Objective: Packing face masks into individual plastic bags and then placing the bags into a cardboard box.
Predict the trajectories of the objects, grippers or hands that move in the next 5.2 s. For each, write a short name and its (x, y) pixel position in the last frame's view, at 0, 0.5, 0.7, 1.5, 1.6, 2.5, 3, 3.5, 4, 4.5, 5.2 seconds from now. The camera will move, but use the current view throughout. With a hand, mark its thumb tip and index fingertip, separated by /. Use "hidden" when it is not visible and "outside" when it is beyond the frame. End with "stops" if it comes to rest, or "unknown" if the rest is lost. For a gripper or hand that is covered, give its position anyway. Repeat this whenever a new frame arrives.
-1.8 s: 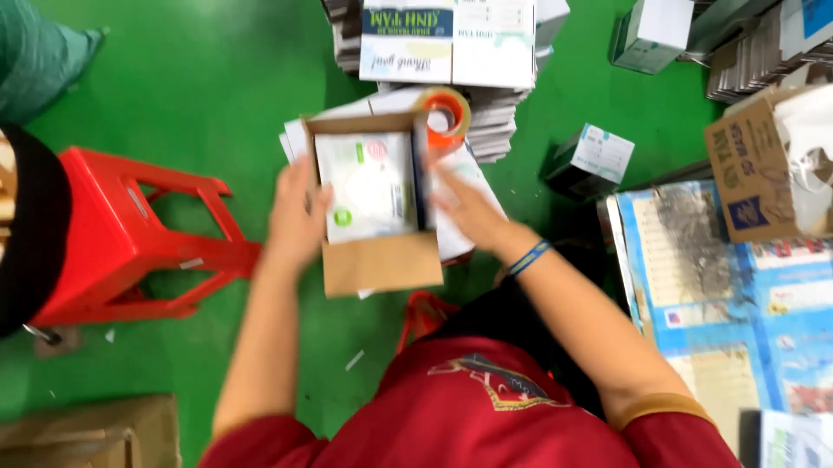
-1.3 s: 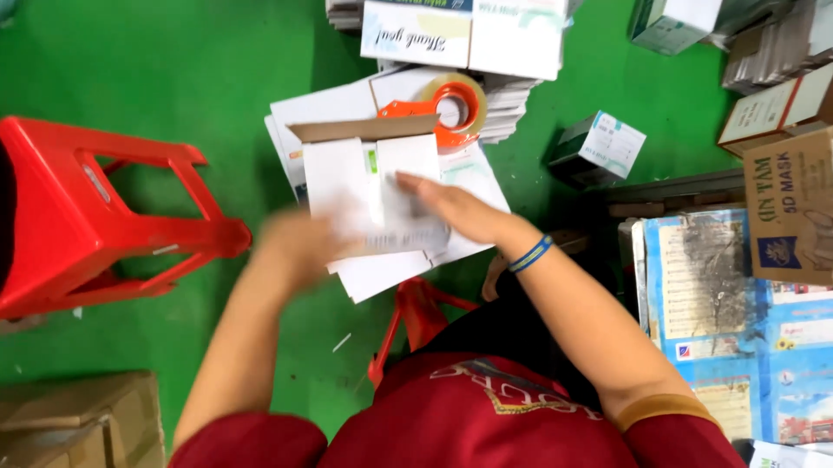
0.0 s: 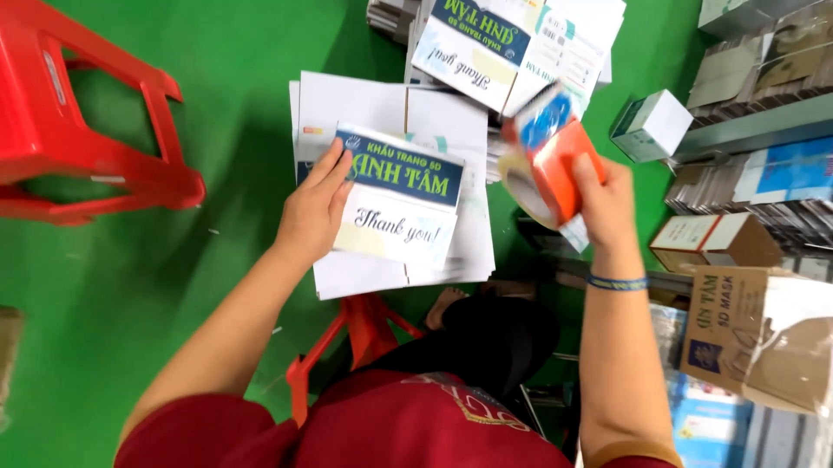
printed cardboard box with mask packs: (397, 198) (379, 224) (384, 211) (384, 211) (384, 211) (401, 206) (419, 206) (440, 198) (451, 200) (424, 190) (393, 202)
orange tape dispenser: (549, 159) (440, 208) (443, 209) (415, 208) (407, 206) (411, 202) (428, 205) (530, 230) (514, 251) (472, 120) (529, 129)
left hand: (348, 186)/(349, 154) (338, 171)/(331, 145) (372, 161)/(391, 181) (310, 149)/(314, 159) (307, 151)/(310, 161) (332, 175)/(297, 134) (354, 186)/(336, 134) (351, 187)/(338, 125) (349, 198)/(335, 148) (337, 205)/(335, 163) (307, 189)/(331, 187)
right hand: (568, 159)/(560, 152) (445, 203)/(461, 201) (449, 201)/(464, 202) (408, 198)/(463, 212) (395, 196)/(457, 215) (387, 196)/(450, 203) (405, 205)/(471, 217) (525, 234)/(547, 233) (493, 223)/(500, 233) (451, 128)/(450, 125) (427, 203)/(440, 184)

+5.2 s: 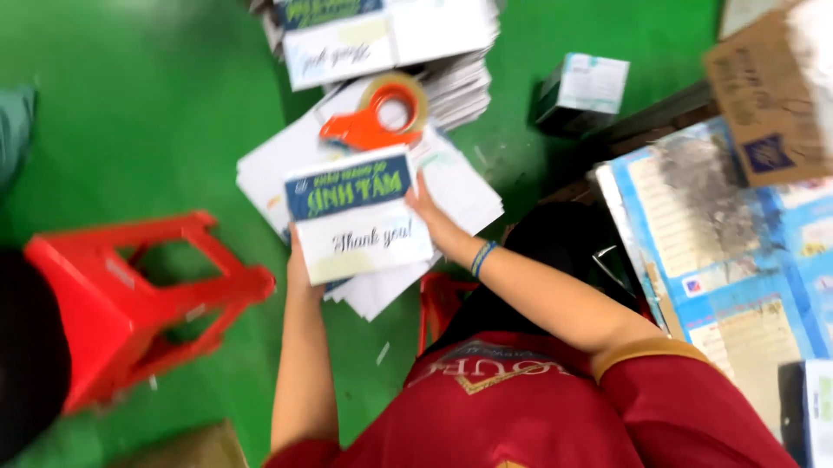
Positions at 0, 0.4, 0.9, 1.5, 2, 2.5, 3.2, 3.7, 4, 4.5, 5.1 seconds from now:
printed cardboard box with mask packs: (357, 216) (449, 254) hidden hidden hidden hidden hidden hidden hidden hidden hidden
empty printed cardboard box: (387, 32) (387, 32) (402, 8) (348, 179) (385, 241) (385, 239) (416, 233) (407, 236) (402, 237) (392, 241) (341, 242)
left hand: (297, 225)/(322, 212) (385, 223)/(411, 227) (434, 78)/(435, 46) (374, 210)/(388, 201) (427, 242)/(440, 208) (424, 229)/(434, 194) (396, 311)/(396, 286) (370, 180)/(304, 108) (394, 303)/(403, 220) (363, 276)/(278, 219) (285, 270)/(261, 235)
right hand: (406, 194)/(419, 168) (498, 245)/(486, 256) (789, 131)/(797, 96) (512, 188)/(491, 163) (451, 222)/(441, 194) (448, 199)/(441, 181) (468, 112)/(476, 93) (465, 125)/(490, 72) (399, 170)/(408, 143) (377, 210)/(380, 143) (386, 251)/(380, 211)

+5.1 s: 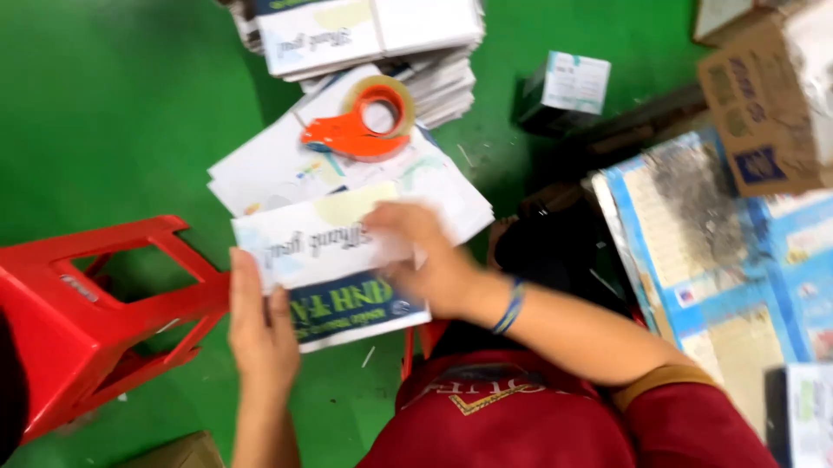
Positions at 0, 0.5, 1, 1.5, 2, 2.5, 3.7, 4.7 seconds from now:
orange tape dispenser: (363, 124) (378, 125) (421, 231) (431, 248) (425, 245) (453, 227) (451, 199) (539, 211)
empty printed cardboard box: (332, 266) (338, 245) (347, 247) (312, 354) (312, 354) (312, 354) (384, 268) (393, 307)
left hand: (275, 291)/(245, 255) (279, 254)/(269, 224) (303, 205)/(290, 170) (338, 209)/(363, 214) (307, 206)/(312, 217) (292, 252)/(294, 249) (327, 203)/(280, 159) (305, 267)/(278, 210)
right hand: (381, 265)/(372, 223) (391, 165)/(406, 142) (453, 218)/(482, 230) (441, 245)/(467, 234) (424, 269)/(472, 246) (442, 254)/(471, 231) (411, 228)/(472, 231) (541, 225)/(555, 234)

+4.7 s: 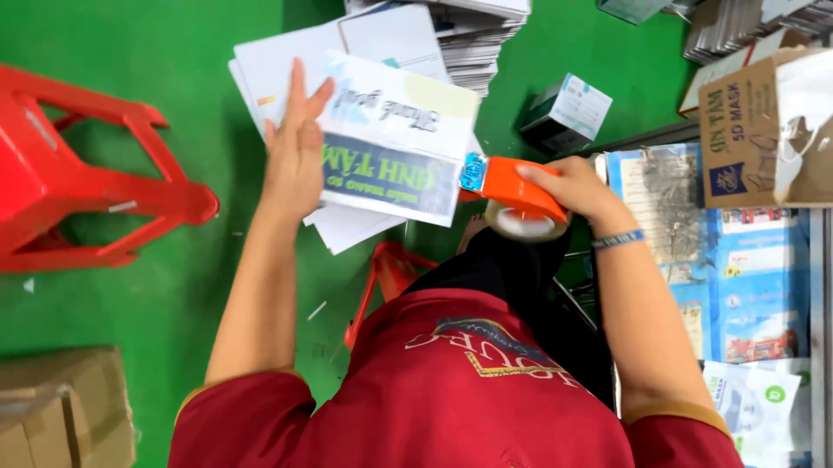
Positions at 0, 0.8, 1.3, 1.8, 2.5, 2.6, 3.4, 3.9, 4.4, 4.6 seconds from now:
orange tape dispenser: (518, 192) (383, 38) stops
empty printed cardboard box: (394, 140) (344, 158) (351, 97) (360, 91) (346, 136) stops
stack of white face masks: hidden hidden hidden hidden hidden hidden outside outside (722, 319) (677, 327)
left hand: (310, 119)/(294, 66) (235, 156)/(257, 130) (243, 126)/(203, 83) (385, 168)/(416, 123) (507, 217)/(521, 174) (584, 222)/(609, 183) outside outside (707, 304)/(745, 290) (661, 309)/(696, 297)
right hand: (524, 172)/(533, 191) (427, 114)/(426, 90) (455, 67)/(438, 18) (412, 75)/(420, 36) (579, 284)/(560, 261) (653, 352)/(631, 324) outside outside (702, 306)/(731, 292) (676, 308)/(707, 303)

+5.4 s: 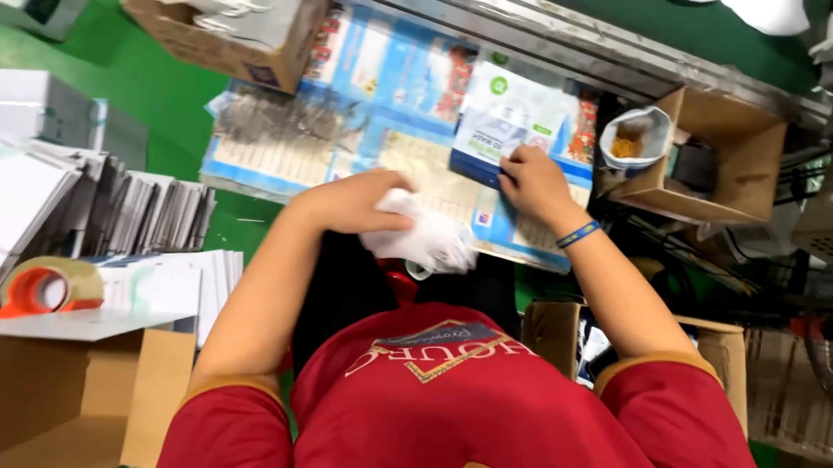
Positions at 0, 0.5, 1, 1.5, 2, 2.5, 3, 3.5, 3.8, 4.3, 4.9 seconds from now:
stack of white face masks: (416, 234) (493, 240) (423, 202) (422, 235) (444, 263) (442, 203) (453, 201) hidden hidden hidden hidden
white and blue plastic mask bag: (508, 124) (526, 106) (518, 160) (505, 190) (507, 169) (499, 164) (475, 170) (468, 223) (494, 283) (474, 260) (424, 320)
left hand: (405, 228)/(405, 185) (494, 234)/(497, 198) (418, 196)/(419, 183) (407, 219)/(417, 194) (446, 254)/(464, 218) (436, 188)/(436, 176) (447, 189)/(440, 177) (460, 219)/(475, 217) (485, 289)/(491, 288) (449, 247)/(452, 227) (397, 349)/(420, 311)
right hand: (503, 179)/(503, 166) (518, 143)/(508, 127) (478, 180)/(471, 164) (483, 207)/(488, 192) (488, 190)/(479, 170) (469, 186)/(467, 166) (453, 206)/(446, 177) (446, 258)/(433, 228) (488, 277)/(482, 248) (472, 202)/(472, 204) (449, 351)/(428, 309)

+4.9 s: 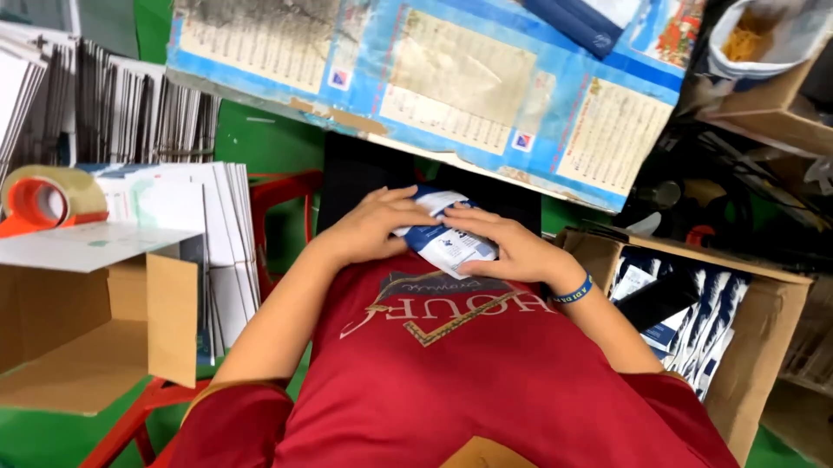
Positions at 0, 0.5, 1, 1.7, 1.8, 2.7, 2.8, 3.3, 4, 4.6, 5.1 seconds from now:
stack of white face masks: hidden (437, 142) (556, 150) hidden hidden hidden hidden hidden hidden hidden hidden
white and blue plastic mask bag: (442, 234) (491, 161) (513, 171) (504, 172) (506, 164) outside stops
stack of white face masks: hidden hidden hidden hidden hidden outside outside outside (497, 116) (528, 162) (511, 149)
white and blue plastic mask bag: (588, 16) (588, 16) (588, 16) (588, 16) (588, 16) (588, 16) (588, 16) (588, 16) (588, 16) (588, 16) outside
left hand: (408, 258)/(437, 221) (413, 184)/(419, 130) (517, 186)/(539, 149) (501, 167)/(496, 155) (503, 154)/(496, 138) outside outside outside (488, 127)/(499, 68) (482, 160)/(501, 120) (507, 138)/(530, 66)
right hand: (465, 269)/(448, 221) (519, 186)/(529, 146) (561, 179)/(547, 161) (546, 166)/(546, 155) (560, 163)/(555, 151) outside outside outside (501, 120)/(504, 81) (545, 84)/(544, 66) (546, 76)/(555, 74)

